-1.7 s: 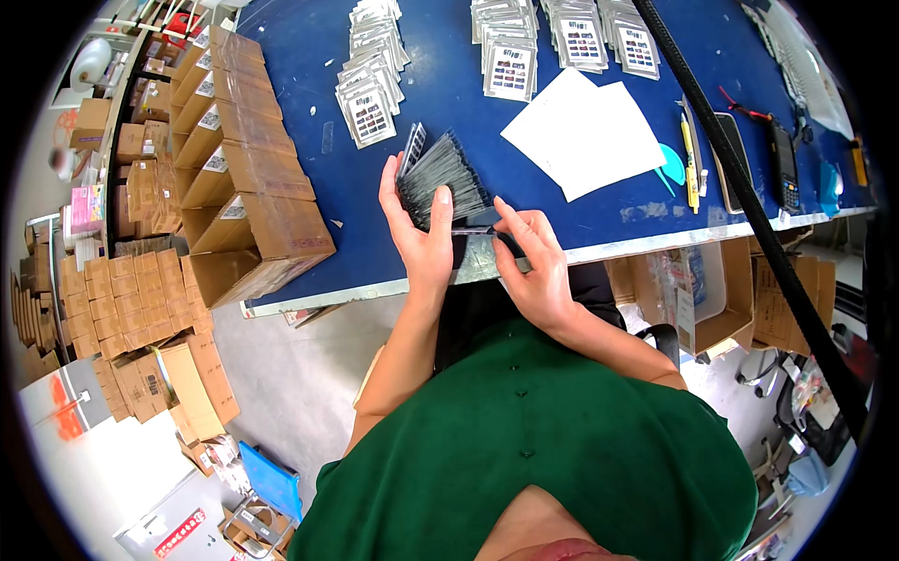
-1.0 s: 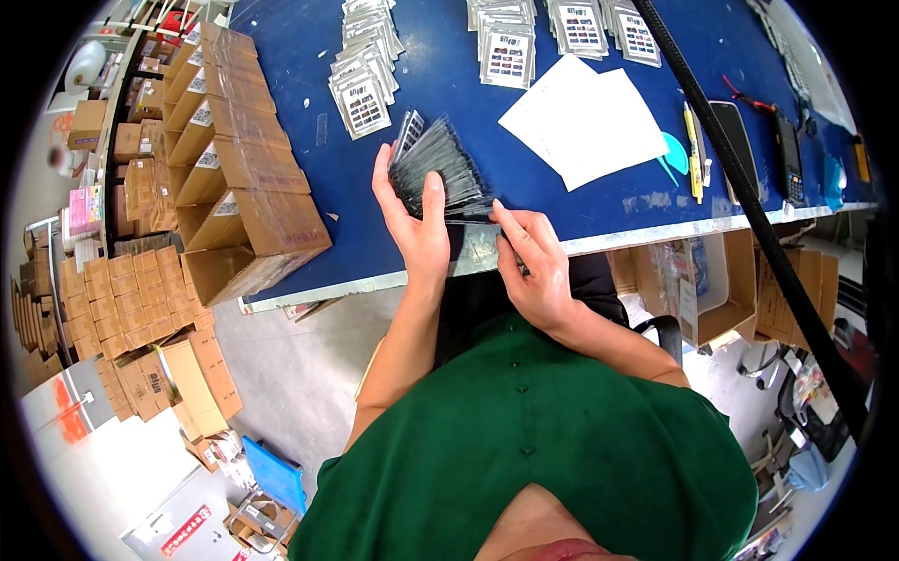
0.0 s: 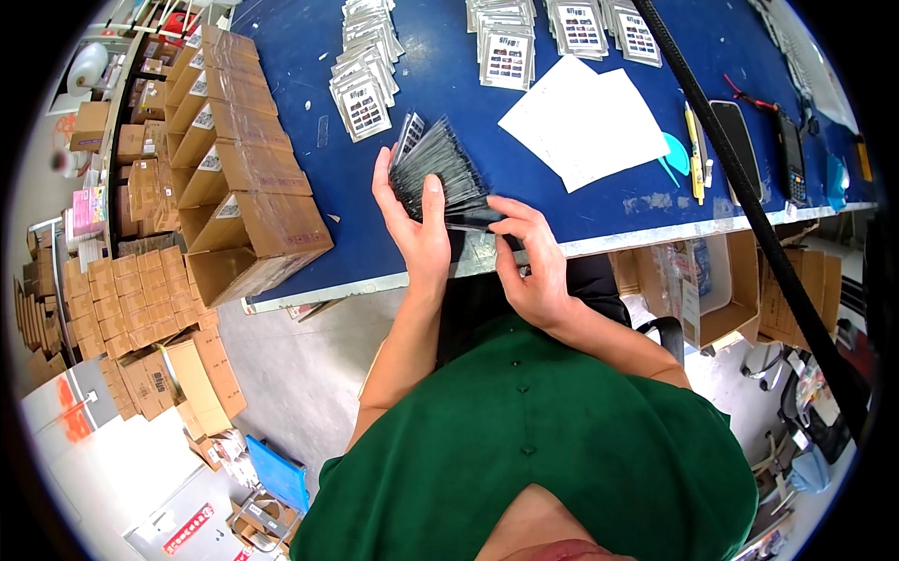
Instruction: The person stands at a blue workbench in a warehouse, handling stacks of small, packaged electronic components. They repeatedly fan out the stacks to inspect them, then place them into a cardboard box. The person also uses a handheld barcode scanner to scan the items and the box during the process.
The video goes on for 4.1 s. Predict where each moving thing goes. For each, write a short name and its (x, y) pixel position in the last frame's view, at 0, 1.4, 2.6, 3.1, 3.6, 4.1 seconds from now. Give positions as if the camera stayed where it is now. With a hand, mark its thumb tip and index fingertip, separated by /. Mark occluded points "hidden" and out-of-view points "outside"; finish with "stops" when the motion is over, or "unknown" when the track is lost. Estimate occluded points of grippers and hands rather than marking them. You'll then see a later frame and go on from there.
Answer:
right hand: (500, 241)/(498, 220) (489, 253)/(488, 236) (483, 249)/(485, 231) (483, 249)/(486, 218) (479, 247)/(482, 178) (483, 235)/(486, 208)

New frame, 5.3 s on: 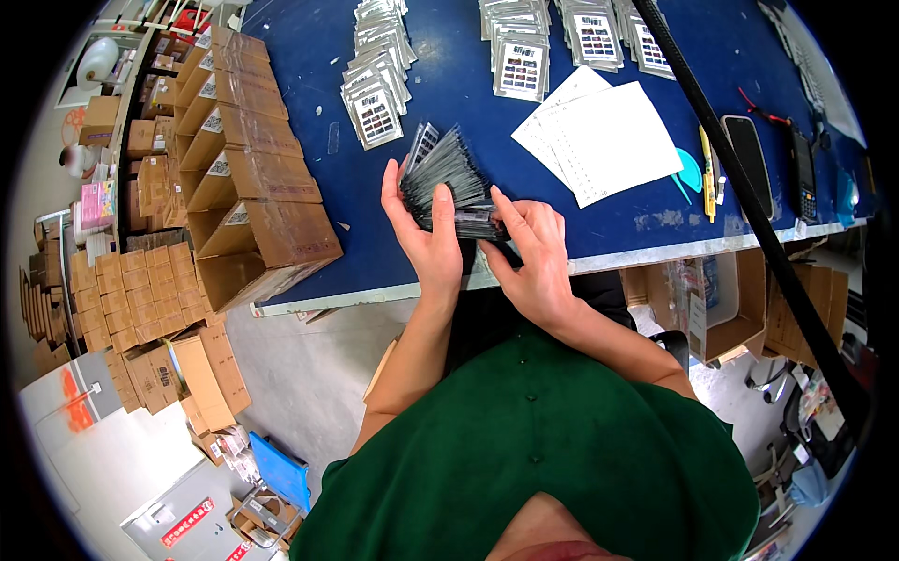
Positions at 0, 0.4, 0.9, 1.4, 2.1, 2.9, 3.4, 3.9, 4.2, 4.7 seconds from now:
left hand: (441, 188)/(395, 161) (441, 188)/(394, 161) (437, 189)/(392, 163) (435, 189)/(392, 161) (422, 191)/(388, 165) (429, 186)/(391, 164) (433, 182)/(396, 159) (438, 182)/(397, 158) (439, 184)/(395, 158) (442, 201)/(388, 162)
right hand: (489, 246)/(493, 192) (490, 247)/(492, 226) (487, 249)/(495, 212) (483, 247)/(489, 186) (481, 250)/(483, 226) (480, 241)/(486, 187) (483, 234)/(488, 201) (483, 234)/(489, 209) (483, 236)/(489, 212) (481, 244)/(485, 216)

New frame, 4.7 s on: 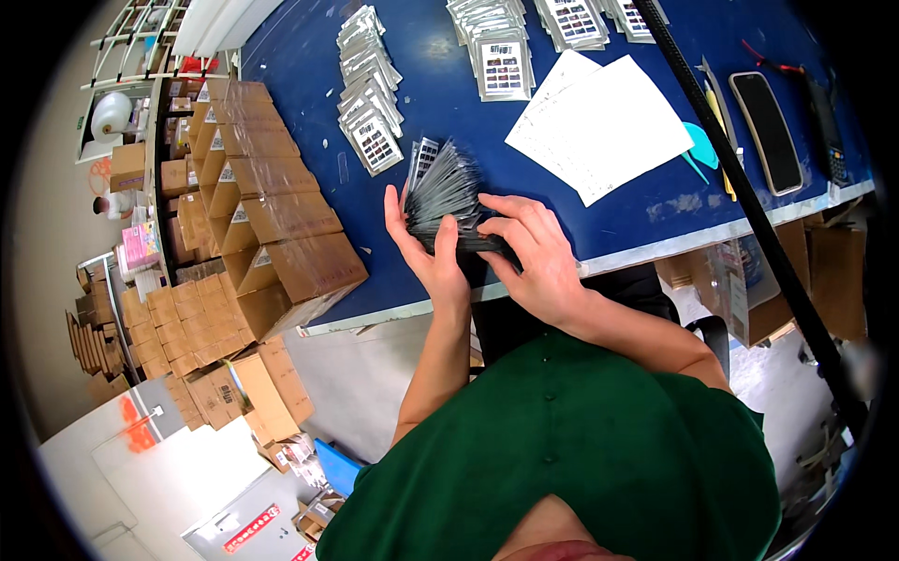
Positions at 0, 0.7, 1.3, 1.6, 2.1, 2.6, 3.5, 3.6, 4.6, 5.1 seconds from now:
left hand: (449, 217)/(394, 186) (440, 204)/(395, 186) (443, 204)/(395, 184) (442, 205)/(396, 185) (430, 204)/(396, 185) (432, 202)/(397, 185) (445, 193)/(402, 177) (445, 192)/(403, 177) (437, 193)/(402, 176) (434, 195)/(402, 177)
right hand: (493, 254)/(489, 228) (493, 253)/(489, 228) (489, 249)/(485, 204) (488, 248)/(484, 206) (488, 251)/(484, 222) (488, 250)/(485, 222) (493, 237)/(487, 191) (492, 237)/(488, 192) (489, 235)/(491, 184) (488, 235)/(487, 182)

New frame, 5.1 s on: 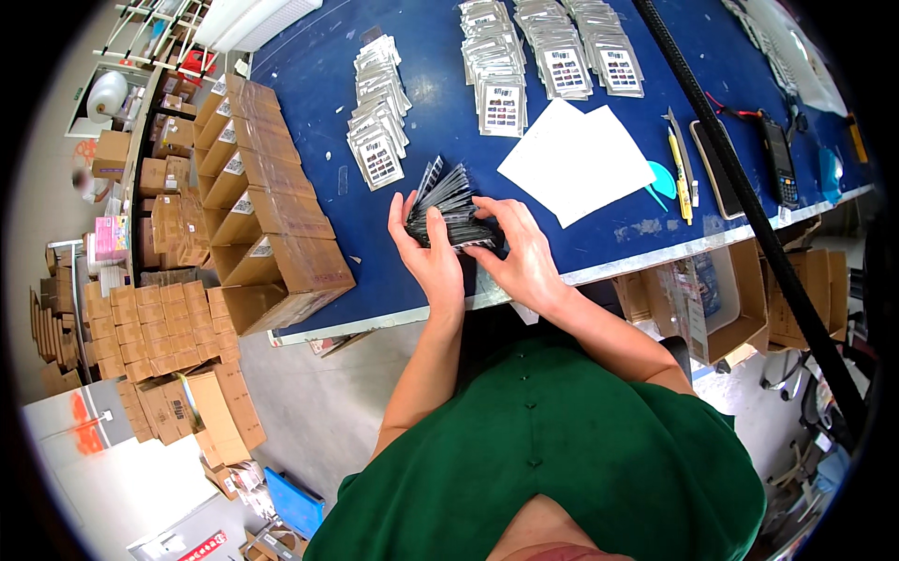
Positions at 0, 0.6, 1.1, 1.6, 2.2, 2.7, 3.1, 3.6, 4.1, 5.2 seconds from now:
left hand: (430, 211)/(400, 194) (429, 213)/(399, 194) (428, 212)/(401, 194) (425, 207)/(403, 194) (426, 207)/(403, 192) (428, 206)/(402, 191) (432, 207)/(401, 191) (424, 199)/(423, 190) (411, 190)/(407, 173) (460, 235)/(421, 199)
right hand: (474, 252)/(479, 204) (474, 248)/(482, 199) (474, 249)/(479, 181) (472, 242)/(483, 206) (473, 238)/(483, 205) (474, 234)/(476, 163) (479, 235)/(465, 167) (480, 225)/(472, 180) (464, 230)/(445, 160) (456, 245)/(458, 191)

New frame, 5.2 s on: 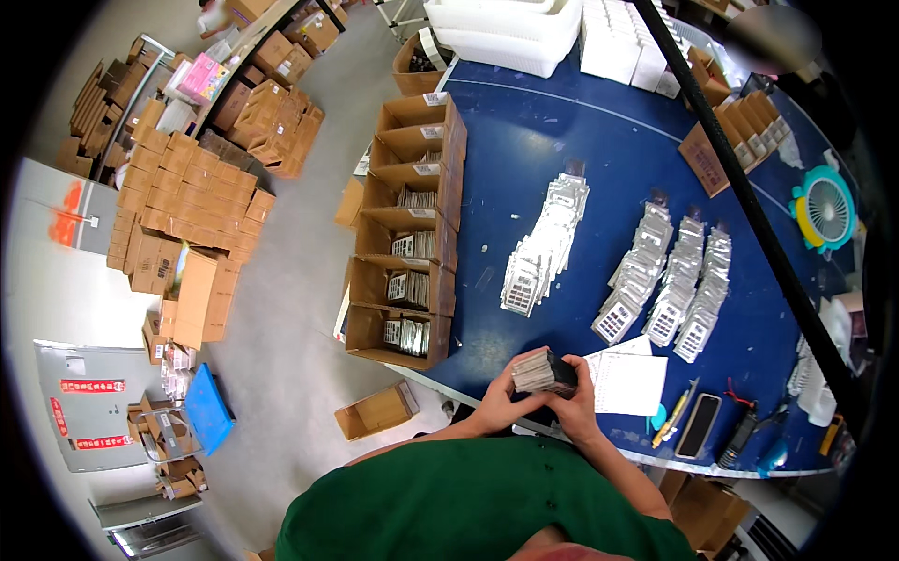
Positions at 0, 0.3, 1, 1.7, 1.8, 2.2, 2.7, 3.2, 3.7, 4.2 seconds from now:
stack of small plastic packets: (539, 372) (512, 320) (432, 112) (489, 83) (495, 77) (472, 105) (454, 108) (430, 136) (448, 108) hidden
left hand: (543, 392)/(534, 348) (518, 341)/(513, 304) (398, 133)/(370, 111) (456, 139)/(461, 145) (456, 148)/(466, 152) (464, 160)/(479, 166) (419, 136)/(432, 131) (388, 277)/(377, 260) (377, 238)/(381, 228) (403, 169)/(407, 163)
right hand: (535, 392)/(558, 361) (520, 375)/(546, 305) (427, 104)/(443, 116) (476, 69)/(491, 87) (491, 63)/(500, 82) (472, 87)/(482, 106) (448, 98)/(463, 112) (417, 133)/(445, 129) (531, 208)/(534, 200) (570, 354)/(572, 344)

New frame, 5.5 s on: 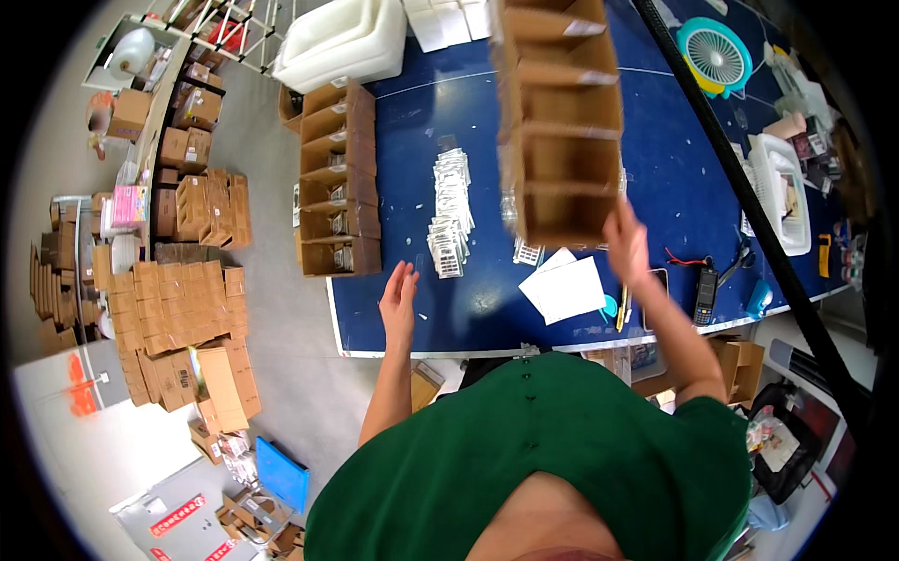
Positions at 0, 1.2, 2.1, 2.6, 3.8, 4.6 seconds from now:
six-compartment cardboard organizer with packets: (339, 180) (327, 191) (306, 184) (323, 158) (524, 75) (523, 88)
empty five-compartment cardboard organizer: (559, 112) (428, 302) (400, 305) (400, 305) (400, 305) (390, 314)
left hand: (399, 279)/(394, 268) (317, 256)/(321, 254) (282, 249)/(284, 249) (277, 250)/(281, 244) (417, 90)/(420, 81) (360, 304)/(355, 299)
right hand: (609, 215)/(611, 188) (490, 368)/(486, 343) (328, 139)/(356, 139) (338, 130)/(344, 136) (556, 83)/(559, 88) (623, 297)/(621, 281)

